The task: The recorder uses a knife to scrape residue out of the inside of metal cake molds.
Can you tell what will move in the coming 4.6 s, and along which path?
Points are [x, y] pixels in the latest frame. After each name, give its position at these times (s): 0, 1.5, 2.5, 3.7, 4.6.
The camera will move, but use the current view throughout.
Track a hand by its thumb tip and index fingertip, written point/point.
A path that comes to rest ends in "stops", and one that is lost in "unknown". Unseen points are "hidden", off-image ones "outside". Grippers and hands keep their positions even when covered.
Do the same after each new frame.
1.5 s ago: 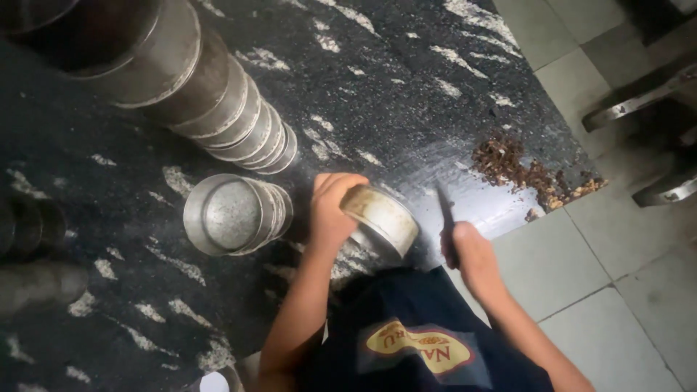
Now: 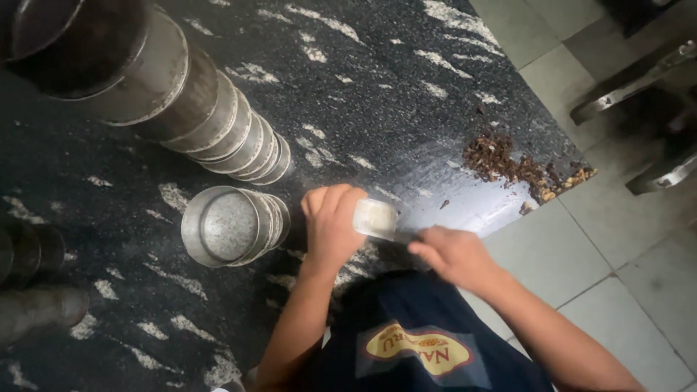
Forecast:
round metal cake mold: [370, 219] [356, 206] [380, 176] [378, 171] [368, 173]
black-handled knife: [412, 235] [454, 204] [447, 214] [413, 224] [402, 225]
left hand: [365, 209]/[362, 192] [330, 196]/[338, 186] [352, 193]/[374, 194] [376, 200]/[399, 200] [370, 203]/[393, 200]
right hand: [417, 244]/[425, 238] [460, 216]/[454, 225] [458, 230]/[447, 234] [418, 236]/[417, 233] [411, 239]/[409, 238]

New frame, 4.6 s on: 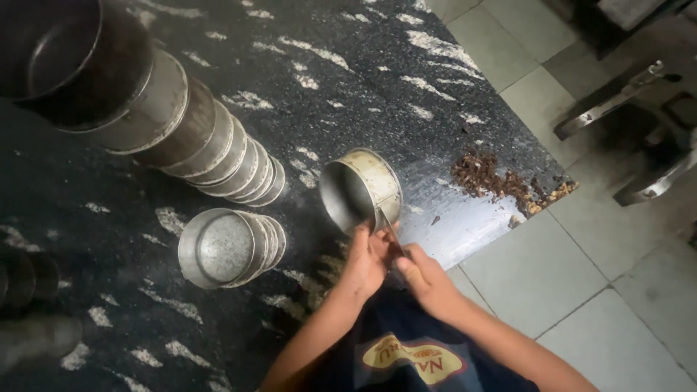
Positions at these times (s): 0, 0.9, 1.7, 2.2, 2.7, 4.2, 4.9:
round metal cake mold: [362, 193] [400, 192] [383, 191] [402, 185] [371, 169] [218, 249] [238, 234]
black-handled knife: [395, 242] [425, 235] [421, 254] [412, 255] [415, 239] [384, 254] hidden
short stack of metal cake molds: [231, 248] [231, 248] [231, 248] [231, 248] [231, 248] [231, 248] [246, 256]
left hand: [364, 222]/[386, 218] [397, 224]/[353, 180] [384, 203]/[355, 158] [402, 209]/[382, 163] [374, 195]/[339, 153] [164, 269]/[180, 257] [177, 266]/[195, 229]
right hand: [404, 256]/[402, 254] [428, 221]/[418, 203] [423, 259]/[422, 265] [418, 253]/[404, 237] [429, 264]/[419, 237] [398, 267]/[393, 249] [275, 190]/[254, 190]

